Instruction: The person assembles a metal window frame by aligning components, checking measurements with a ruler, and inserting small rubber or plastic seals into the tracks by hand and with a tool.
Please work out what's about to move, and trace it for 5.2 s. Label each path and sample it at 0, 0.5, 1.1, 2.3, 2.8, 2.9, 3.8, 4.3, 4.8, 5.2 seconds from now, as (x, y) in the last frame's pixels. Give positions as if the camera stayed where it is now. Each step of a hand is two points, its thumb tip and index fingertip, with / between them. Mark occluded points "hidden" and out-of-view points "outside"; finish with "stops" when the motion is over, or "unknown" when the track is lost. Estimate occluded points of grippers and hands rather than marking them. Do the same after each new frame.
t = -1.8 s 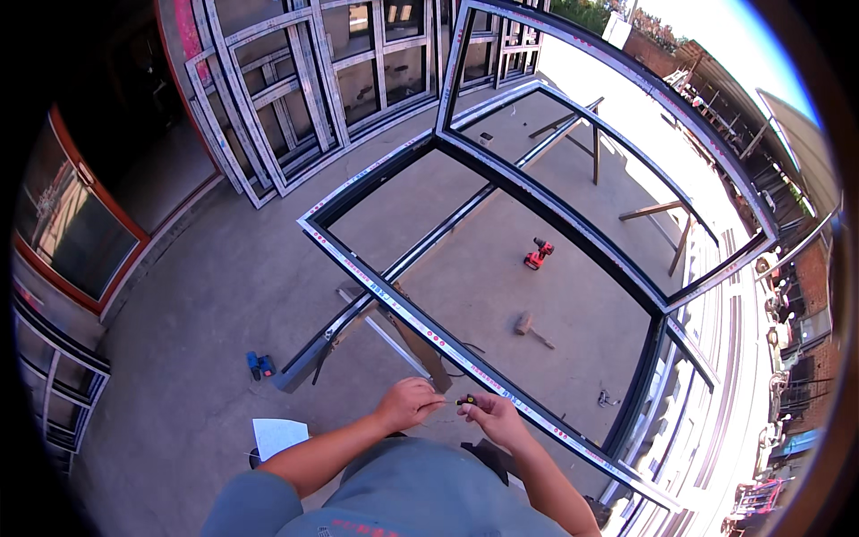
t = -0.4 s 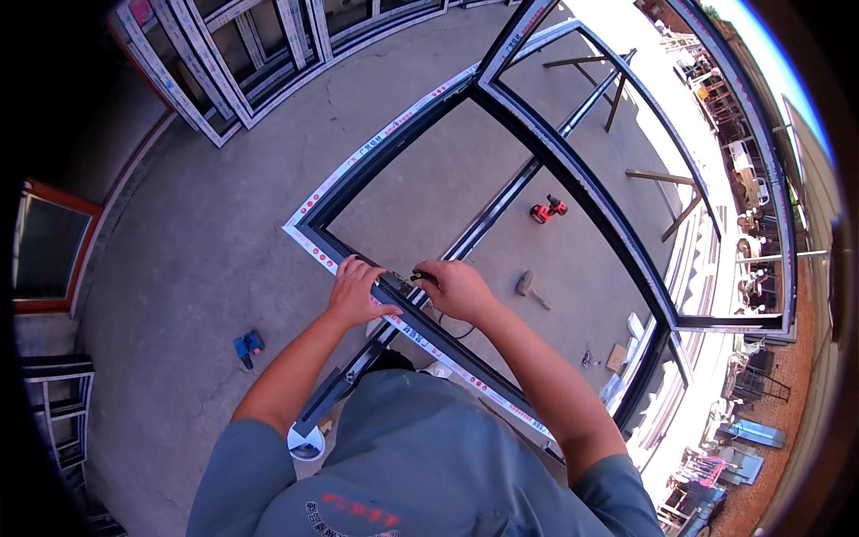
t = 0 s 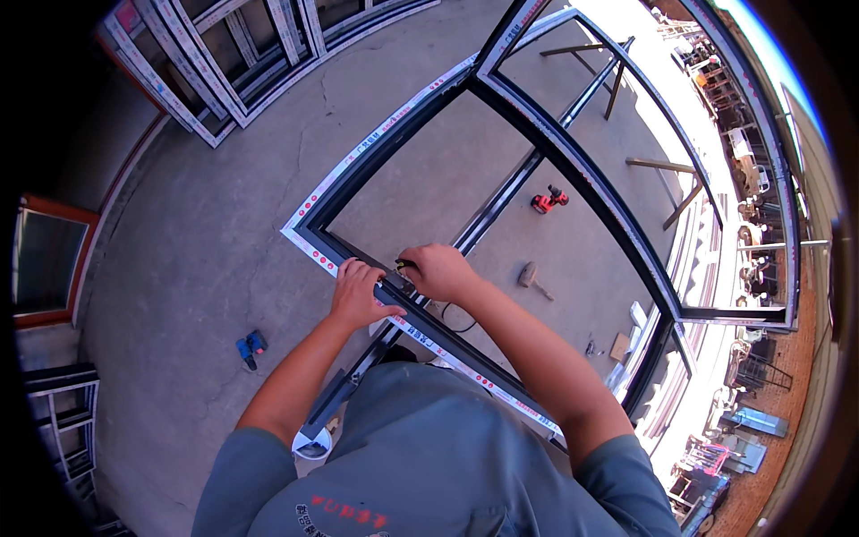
left hand: (402, 312)/(382, 277) (403, 313)/(381, 278) (403, 313)/(380, 278) (405, 307)/(381, 280) (392, 290)/(386, 274) (393, 290)/(386, 274) (393, 284)/(381, 279) stops
right hand: (407, 274)/(405, 264) (402, 272)/(401, 267) (401, 271)/(402, 267) (384, 274)/(377, 269) (379, 285)/(381, 272) (378, 282)/(380, 269) (395, 277)/(394, 268) (400, 284)/(388, 273) (375, 261)/(381, 250) (394, 276)/(381, 267)

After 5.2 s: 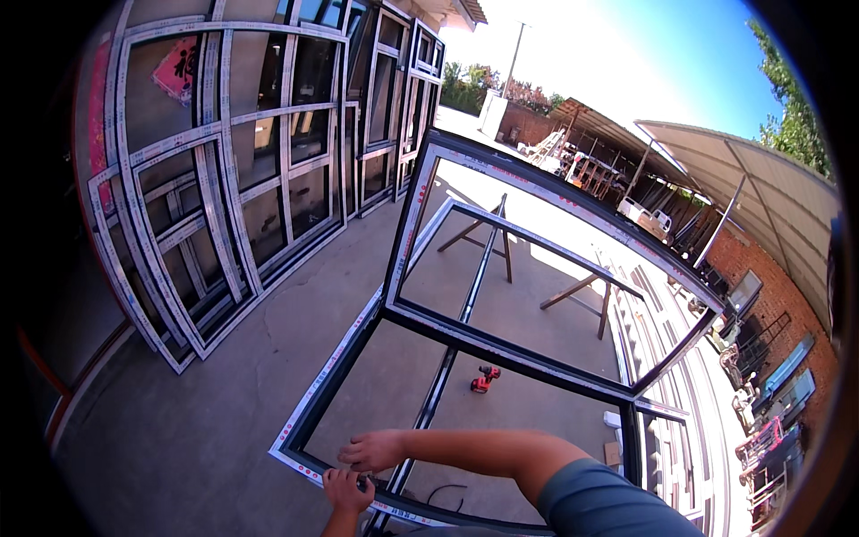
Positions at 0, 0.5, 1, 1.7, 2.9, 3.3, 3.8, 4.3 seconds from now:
left hand: (368, 480)/(358, 479) (369, 481)/(358, 477) (367, 481)/(356, 480) (368, 483)/(359, 477) (371, 482)/(361, 474) (369, 483)/(361, 463) stops

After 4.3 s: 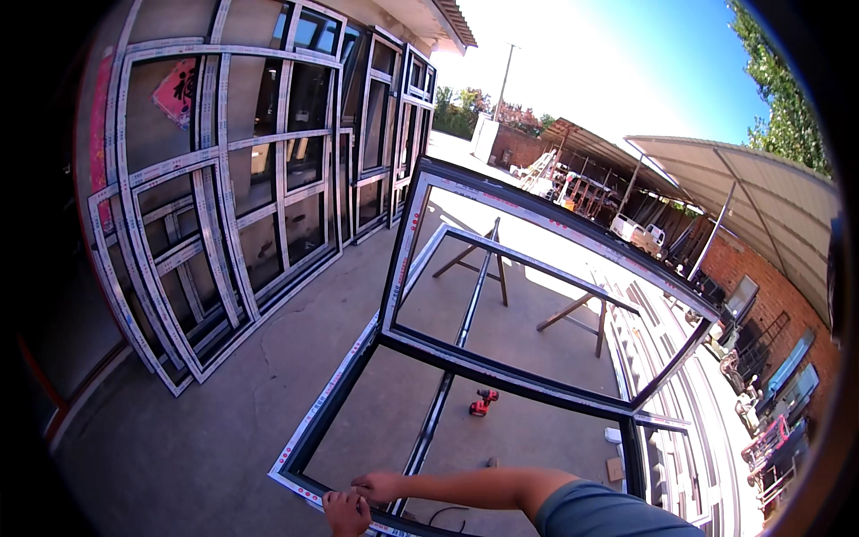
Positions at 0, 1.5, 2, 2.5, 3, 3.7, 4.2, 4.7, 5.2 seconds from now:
black and yellow screwdriver: hidden hidden hidden (409, 533) outside outside outside outside outside
left hand: (362, 501)/(353, 485) (363, 500)/(356, 499) (360, 497)/(358, 494) outside outside unknown
right hand: (357, 492)/(353, 488) (367, 503)/(367, 498) (364, 487)/(364, 482) outside/(402, 526) outside outside outside outside outside

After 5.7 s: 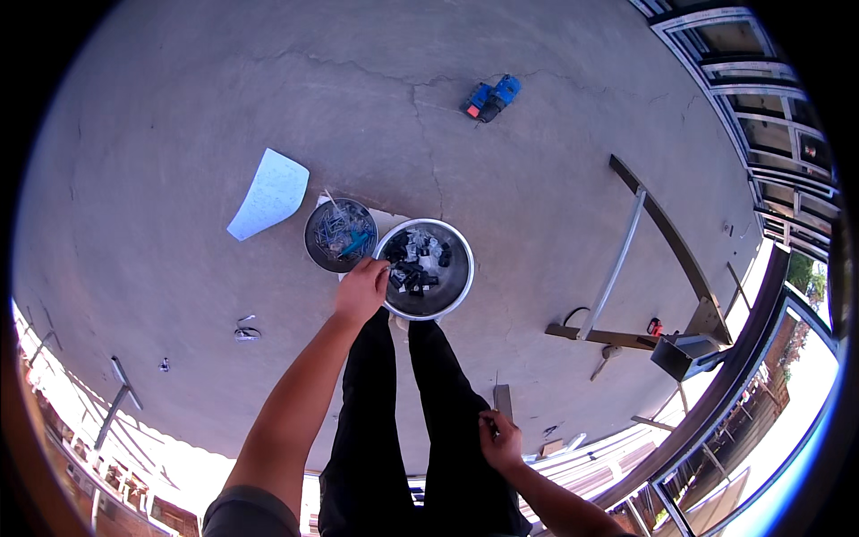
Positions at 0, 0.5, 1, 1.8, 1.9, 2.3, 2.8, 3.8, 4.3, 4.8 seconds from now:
black and yellow screwdriver: (494, 424) (484, 437) (490, 441) (494, 440) (494, 440) (494, 438) (495, 437) (521, 501) outside (686, 528)
small black window fitting: hidden hidden hidden hidden hidden hidden (417, 245) (492, 486) outside (692, 523)
left hand: (380, 270)/(380, 261) (393, 263)/(394, 251) (399, 267)/(397, 255) (423, 268)/(420, 252) (423, 267)/(421, 252) (415, 249)/(408, 248) (421, 249)/(410, 238) (507, 473)/(492, 479) (612, 527)/(612, 520) (693, 527)/(690, 517)
right hand: (483, 421)/(484, 415) (474, 435)/(477, 429) (480, 437)/(482, 431) (483, 437)/(486, 431) (483, 436)/(486, 431) (483, 435)/(486, 429) (485, 432)/(488, 426) (509, 502)/(519, 493) outside (683, 531)/(694, 524)

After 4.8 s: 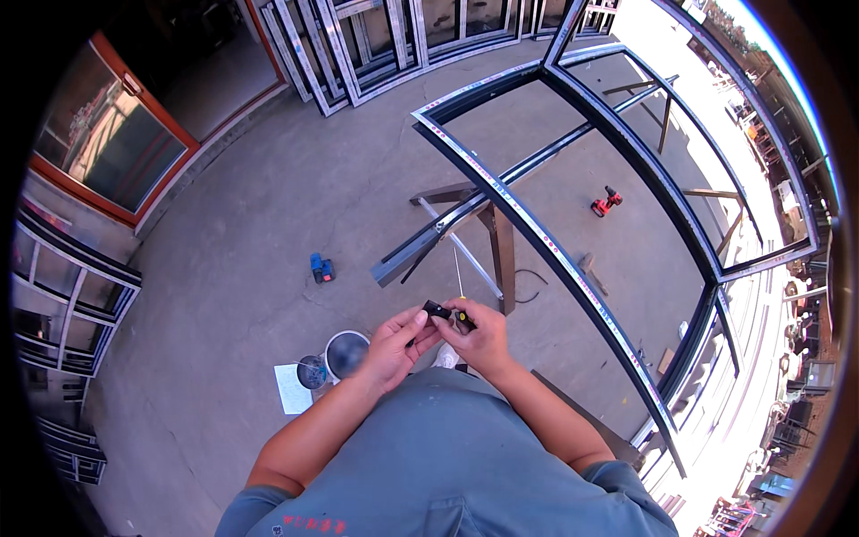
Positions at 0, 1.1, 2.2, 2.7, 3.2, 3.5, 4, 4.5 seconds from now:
black and yellow screwdriver: (462, 314) (507, 212) (571, 165) (549, 142) (496, 130) (462, 133) (455, 133) (452, 132)
small black window fitting: (436, 310) (439, 228) (501, 180) (504, 147) (459, 136) (436, 126) (435, 133) (435, 134)
left hand: (419, 313)/(435, 309) (442, 234)/(440, 226) (505, 184)/(497, 178) (511, 151)/(505, 146) (463, 138)/(458, 136) (441, 128)/(436, 126) (438, 133)/(433, 132) (438, 132)/(433, 132)
right hand: (437, 321)/(445, 307) (498, 206)/(486, 215) (563, 161)/(554, 163) (548, 142)/(540, 137) (492, 130)/(488, 130) (462, 135)/(466, 134) stops

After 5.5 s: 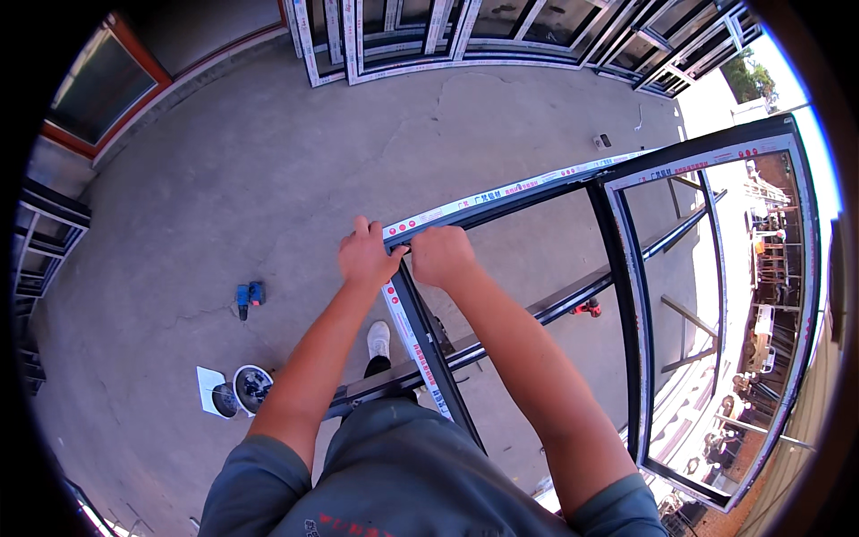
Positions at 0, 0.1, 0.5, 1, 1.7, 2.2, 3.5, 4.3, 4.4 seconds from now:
black and yellow screwdriver: (417, 264) (417, 262) (418, 256) (416, 259) (413, 262) (428, 258) (424, 255) (417, 252) (421, 241)
right hand: (421, 261)/(426, 260) (422, 261)/(426, 260) (420, 265)/(421, 253) (414, 248)/(418, 235) (417, 272)/(423, 257) (423, 236)/(438, 227) (427, 263)/(430, 227) (420, 266)/(429, 246) (416, 253)/(433, 242)

